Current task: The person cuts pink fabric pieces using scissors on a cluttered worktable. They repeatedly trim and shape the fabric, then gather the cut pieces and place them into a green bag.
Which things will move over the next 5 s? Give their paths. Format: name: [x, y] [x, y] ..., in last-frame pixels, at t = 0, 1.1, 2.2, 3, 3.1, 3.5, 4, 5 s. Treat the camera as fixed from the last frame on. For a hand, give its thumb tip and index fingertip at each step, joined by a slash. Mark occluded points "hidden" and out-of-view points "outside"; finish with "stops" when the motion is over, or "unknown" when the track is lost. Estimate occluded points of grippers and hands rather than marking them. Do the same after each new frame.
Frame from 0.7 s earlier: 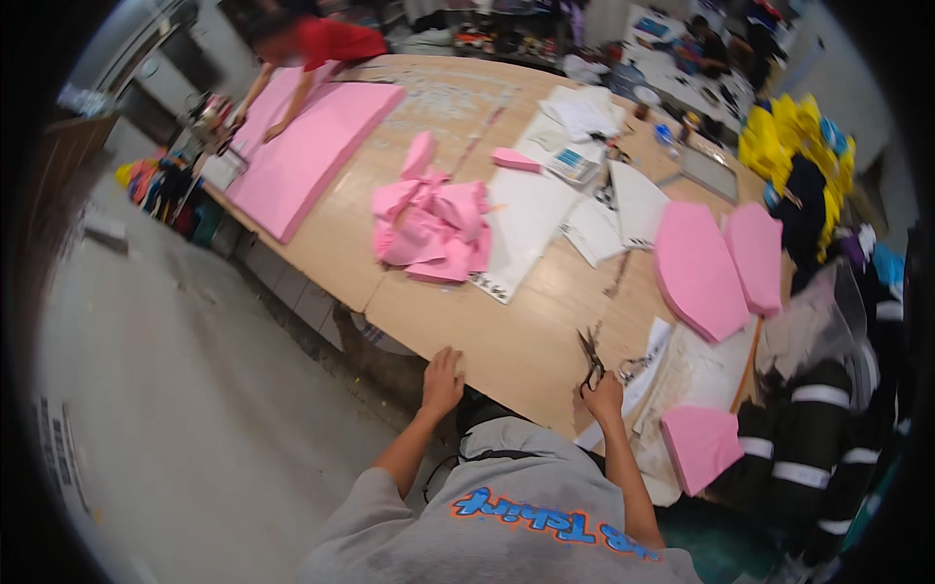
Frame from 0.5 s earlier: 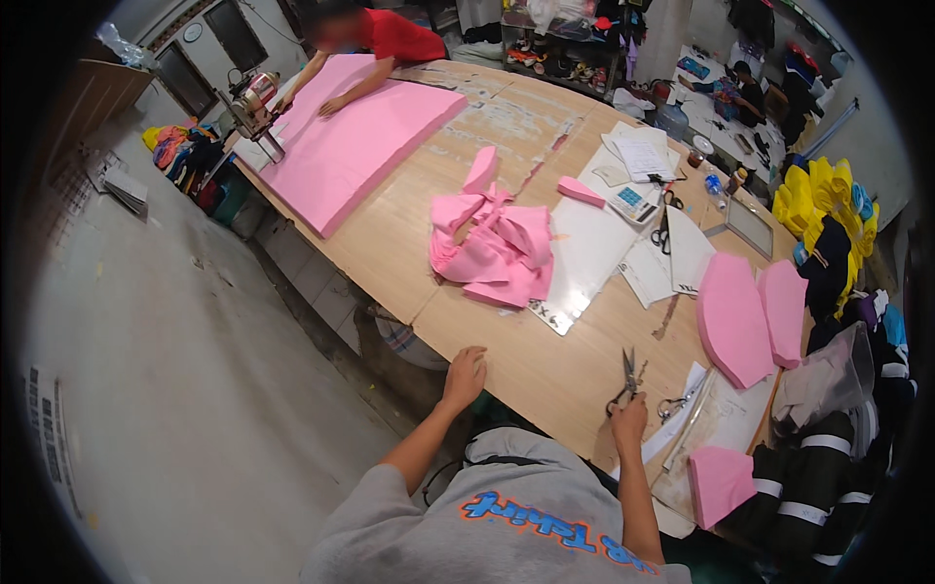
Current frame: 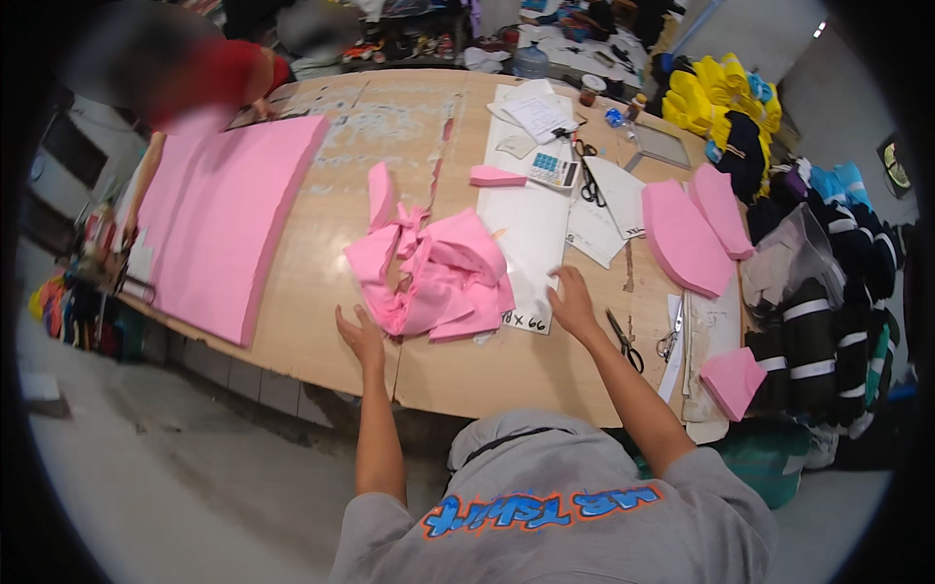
bunch of pink fabric scraps: [437, 274] [454, 273] [579, 299] [771, 497] [776, 514] [742, 553] [724, 543] [686, 463]
green woven sack: hidden hidden hidden hidden hidden [729, 481] [651, 466] [663, 467]
left hand: [358, 305]/[338, 307] [433, 240]/[426, 226] [629, 300]/[642, 277] [744, 536]/[785, 521] [749, 550]/[786, 539] [713, 463]/[712, 464] [622, 464]/[621, 445] [659, 438]/[653, 432]
right hand: [551, 290]/[554, 275] [494, 244]/[498, 251] [625, 297]/[592, 275] [716, 516]/[729, 501] [727, 536]/[737, 519] [731, 568]/[737, 573] [710, 549]/[707, 552] [682, 453]/[684, 451]

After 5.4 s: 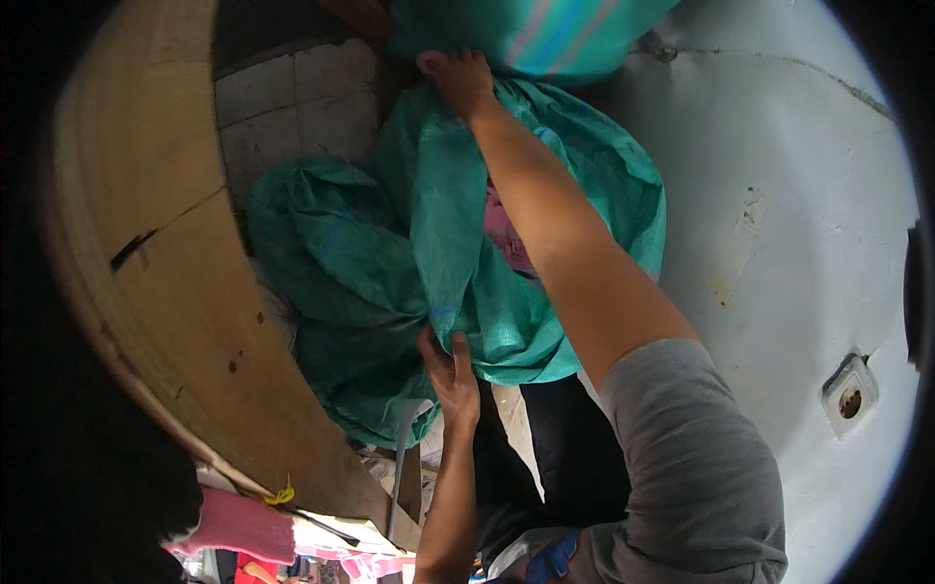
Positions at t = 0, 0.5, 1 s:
small pink fabric piece: [431, 63] [472, 101] [523, 188]
left hand: [452, 333]/[438, 319] [427, 328]/[414, 311] [466, 318]/[441, 302]
right hand: [438, 76]/[437, 69] [503, 131]/[494, 114] [611, 196]/[623, 165]

